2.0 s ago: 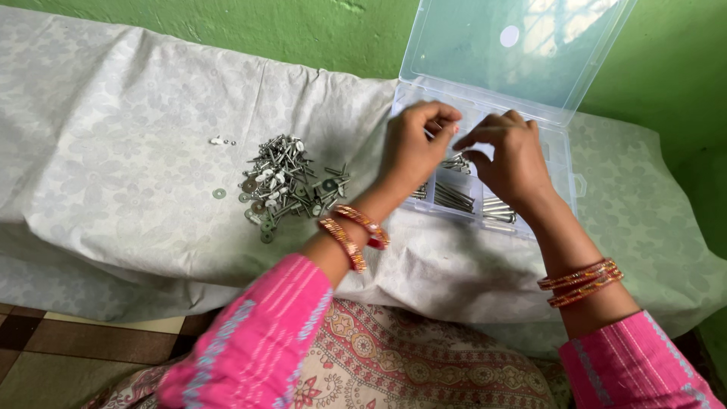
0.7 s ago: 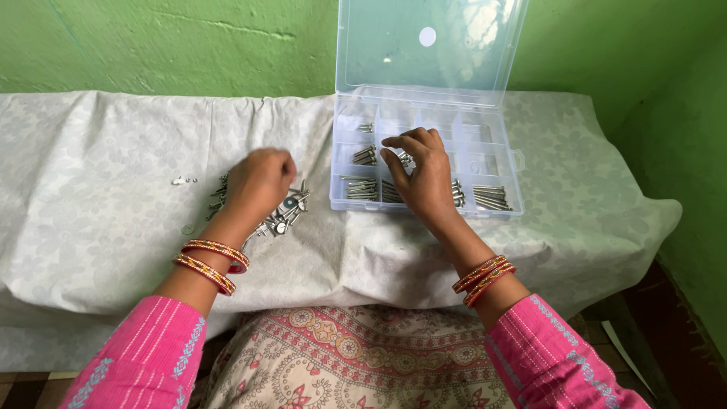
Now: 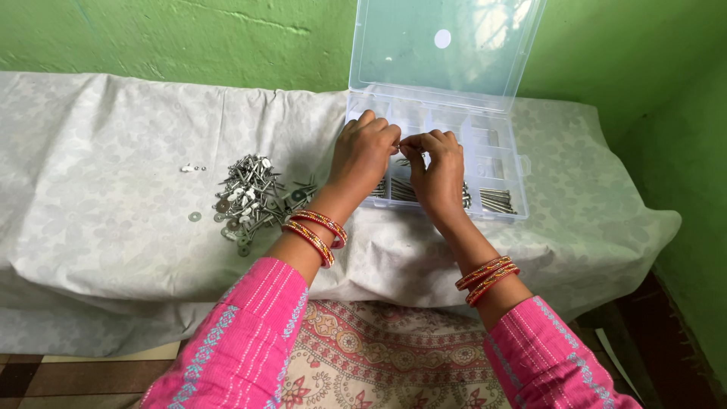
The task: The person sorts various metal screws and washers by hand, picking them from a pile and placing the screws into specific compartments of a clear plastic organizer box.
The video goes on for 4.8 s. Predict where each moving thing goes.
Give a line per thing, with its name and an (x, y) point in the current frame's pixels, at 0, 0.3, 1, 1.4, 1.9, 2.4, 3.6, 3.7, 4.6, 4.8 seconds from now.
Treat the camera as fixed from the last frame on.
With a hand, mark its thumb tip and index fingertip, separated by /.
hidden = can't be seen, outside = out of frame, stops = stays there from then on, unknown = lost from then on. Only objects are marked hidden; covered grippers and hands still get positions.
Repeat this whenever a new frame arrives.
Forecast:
left hand: (396, 145)/(392, 144) (394, 143)/(390, 148) (394, 145)/(388, 144) (398, 146)/(395, 146) (397, 151)/(389, 150) (396, 148)/(392, 146) (276, 166)/(273, 163) (271, 178)/(271, 177) (277, 196)/(286, 192) (271, 191)/(282, 188)
right hand: (405, 147)/(403, 145) (404, 147)/(402, 145) (401, 150)/(403, 149) (406, 149)/(410, 141) (408, 150)/(409, 144) (404, 151)/(405, 144) (411, 154)/(414, 137) (401, 155)/(403, 135) (302, 204)/(301, 201) (304, 200)/(301, 198)

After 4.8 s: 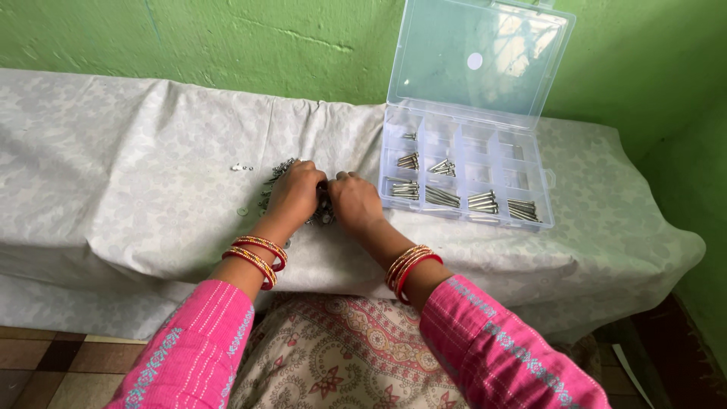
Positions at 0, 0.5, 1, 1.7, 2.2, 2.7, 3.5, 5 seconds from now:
short silver screw: hidden hidden (428, 131) (446, 139) (446, 143) hidden hidden hidden
pile of screws and washers: (284, 185) (284, 185) (284, 185) (284, 185) (284, 185) (294, 177) (304, 183) (324, 173)
left hand: (312, 184)/(322, 182) (315, 166)/(320, 162) (419, 128)/(421, 131) (441, 134)/(443, 137) (438, 136)/(441, 136) (313, 191)/(269, 147) (310, 140)/(280, 112) (441, 136)/(443, 140)
right hand: (340, 195)/(337, 193) (329, 172)/(325, 168) (442, 132)/(438, 127) (454, 142)/(448, 138) (454, 147)/(449, 138) (344, 212)/(339, 206) (338, 201)/(327, 192) (452, 148)/(454, 140)

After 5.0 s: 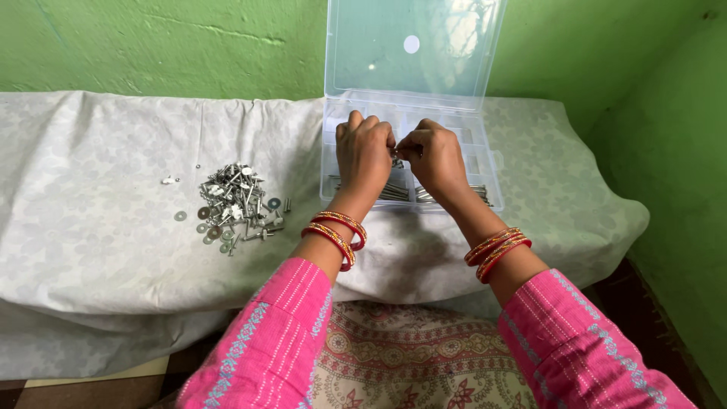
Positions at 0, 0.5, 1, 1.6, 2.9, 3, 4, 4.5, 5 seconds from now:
medium silver screw: hidden hidden hidden hidden (254, 176) (254, 170) (368, 161) (361, 164) hidden
left hand: (386, 141)/(389, 146) (388, 147)/(385, 151) (389, 141)/(383, 149) (381, 126)/(378, 131) (245, 179)/(242, 183) (251, 172)/(248, 173) (359, 158)/(360, 162) (349, 161)/(353, 165) (329, 168)/(326, 162)
right hand: (399, 153)/(400, 145) (400, 151)/(400, 145) (400, 149)/(398, 143) (399, 156)/(397, 148) (397, 156)/(395, 149) (397, 155)/(395, 149) (377, 163)/(379, 158) (374, 167)/(373, 162) (356, 182)/(353, 173)

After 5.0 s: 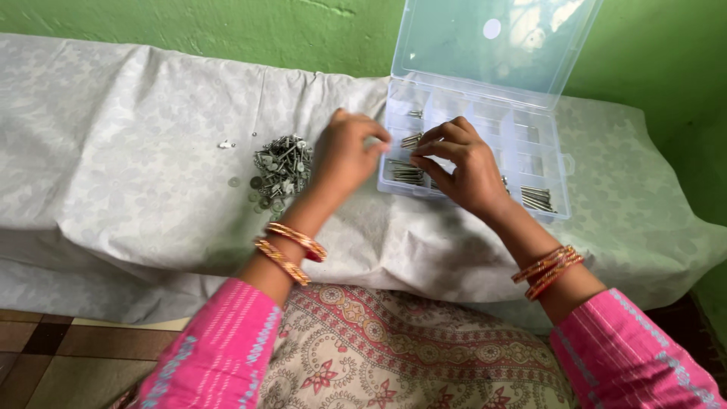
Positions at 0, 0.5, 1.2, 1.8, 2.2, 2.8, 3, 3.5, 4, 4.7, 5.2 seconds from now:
medium silver screw: hidden hidden hidden (327, 150) (382, 138) (399, 143) (400, 141) (400, 138) (401, 143) hidden hidden
left hand: (389, 148)/(387, 142) (304, 152)/(292, 149) (279, 153)/(265, 152) (323, 140)/(319, 135) (380, 138)/(375, 134) (393, 140)/(393, 137) (393, 140)/(390, 142) (389, 142)/(393, 141) (391, 139)/(392, 140) (300, 157)/(304, 144) (275, 199)/(277, 192)
right hand: (416, 164)/(415, 155) (326, 225)/(321, 208) (327, 211)/(317, 193) (335, 181)/(332, 158) (390, 143)/(388, 136) (405, 145)/(410, 140) (407, 143)/(408, 139) (410, 141)/(407, 137) (413, 143)/(409, 138) (411, 168)/(409, 161) (309, 198)/(298, 181)

